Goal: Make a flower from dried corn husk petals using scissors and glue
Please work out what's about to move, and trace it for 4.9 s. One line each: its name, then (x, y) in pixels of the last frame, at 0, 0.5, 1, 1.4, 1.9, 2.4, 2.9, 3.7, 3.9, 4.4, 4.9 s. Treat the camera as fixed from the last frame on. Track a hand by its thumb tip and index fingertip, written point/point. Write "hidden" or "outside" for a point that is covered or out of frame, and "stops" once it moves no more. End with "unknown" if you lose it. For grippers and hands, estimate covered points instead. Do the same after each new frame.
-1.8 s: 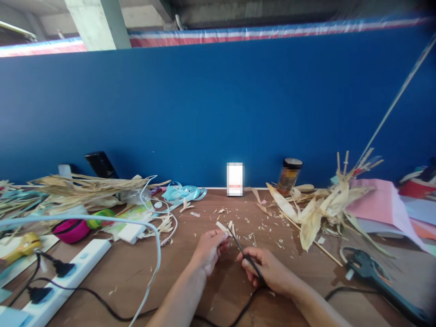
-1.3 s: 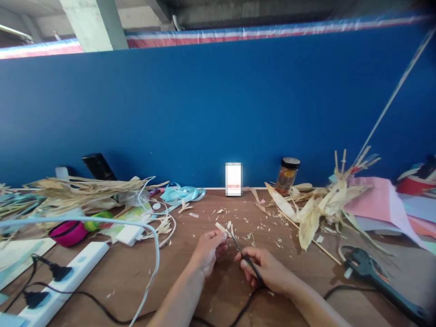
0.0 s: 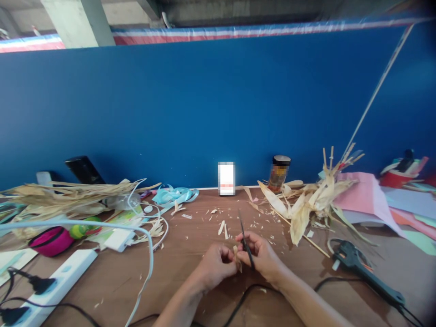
black-handled scissors: (245, 245) (250, 240) (249, 241) (247, 240) (248, 241) (250, 239) (251, 237) (250, 238) (251, 237) (249, 240) (248, 241)
small corn husk petal: (236, 256) (240, 251) (239, 253) (237, 252) (239, 253) (240, 251) (241, 248) (240, 249) (240, 249) (238, 253) (238, 253)
left hand: (242, 264)/(236, 269) (240, 248)/(242, 248) (238, 246)/(240, 251) (236, 243)/(238, 249) (239, 246)/(241, 250) (238, 247)/(239, 248) (240, 251)/(239, 256) (240, 251)/(239, 256) (239, 247)/(240, 254) (239, 245)/(241, 250) (237, 244)/(238, 251)
right hand: (237, 254)/(238, 240) (239, 246)/(243, 235) (238, 250)/(244, 234) (236, 250)/(242, 235) (238, 251)/(244, 237) (241, 247)/(246, 235) (244, 243)/(247, 235) (243, 244)/(245, 235) (243, 243)/(246, 234) (241, 249)/(244, 236) (239, 250)/(244, 236)

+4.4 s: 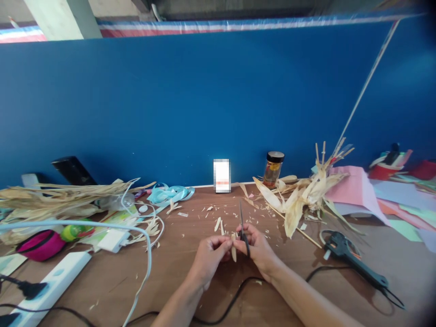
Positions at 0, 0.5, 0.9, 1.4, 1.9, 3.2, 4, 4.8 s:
black-handled scissors: (244, 235) (243, 236) (244, 236) (242, 235) (243, 236) (233, 252) stops
small corn husk petal: (234, 248) (233, 249) (233, 249) (231, 245) (233, 253) (219, 235) stops
left hand: (234, 241)/(236, 245) (233, 239)/(234, 246) (233, 241)/(235, 243) (230, 236)/(233, 240) (234, 242)/(235, 249) (219, 230)/(221, 235) stops
right hand: (236, 244)/(240, 231) (235, 245)/(239, 232) (234, 245)/(239, 232) (233, 241)/(238, 229) (234, 243)/(238, 229) (226, 260)/(220, 248) (226, 258)/(223, 256) (225, 260)/(223, 255)

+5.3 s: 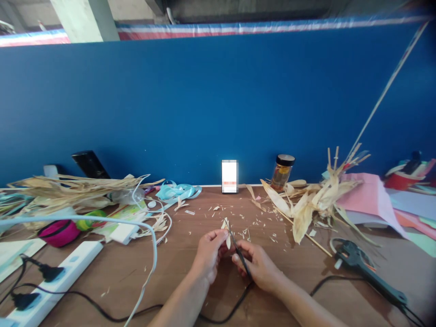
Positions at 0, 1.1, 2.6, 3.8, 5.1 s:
black-handled scissors: (239, 253) (245, 251) (240, 253) (245, 246) (260, 232)
small corn husk petal: (228, 236) (226, 237) (228, 237) (228, 239) (238, 236)
left hand: (229, 231)/(229, 236) (229, 231)/(227, 238) (230, 232)/(230, 236) (230, 233)/(230, 238) (245, 241)/(246, 237)
right hand: (232, 259)/(230, 256) (238, 253)/(237, 251) (236, 261)/(236, 259) (238, 250)/(235, 243) (249, 235)/(253, 228)

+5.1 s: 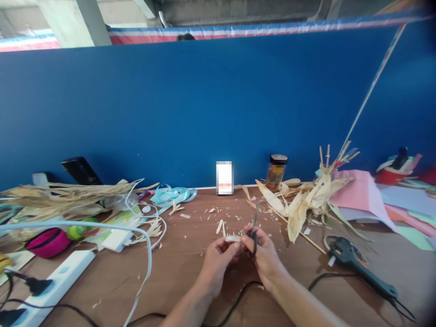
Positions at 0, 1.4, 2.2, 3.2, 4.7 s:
black-handled scissors: (253, 233) (245, 244) (244, 245) (233, 252) (238, 246)
small corn husk petal: (232, 239) (235, 249) (233, 255) (221, 238) (221, 239)
left hand: (238, 244)/(240, 239) (236, 251)/(239, 254) (237, 251)/(234, 261) (221, 234)/(222, 237) (223, 235)/(224, 237)
right hand: (243, 237)/(247, 229) (239, 247)/(238, 236) (237, 248)/(236, 237) (229, 264)/(232, 260) (231, 250)/(231, 244)

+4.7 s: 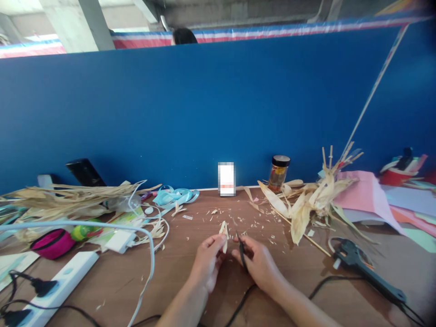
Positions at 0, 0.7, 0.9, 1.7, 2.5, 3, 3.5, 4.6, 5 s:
black-handled scissors: (241, 247) (243, 253) (247, 249) (252, 239) (245, 248) (237, 258) stops
small corn husk petal: (225, 240) (233, 258) (237, 255) (233, 239) (214, 228) stops
left hand: (227, 236)/(228, 239) (238, 267)/(236, 272) (241, 258)/(241, 256) (239, 243)/(240, 245) (220, 232)/(220, 234) (221, 231)/(220, 233) (221, 234)/(222, 235) stops
right hand: (235, 251)/(234, 245) (241, 263)/(235, 255) (240, 254)/(238, 243) (242, 241)/(246, 233) (237, 247)/(235, 242) (231, 262)/(227, 263) stops

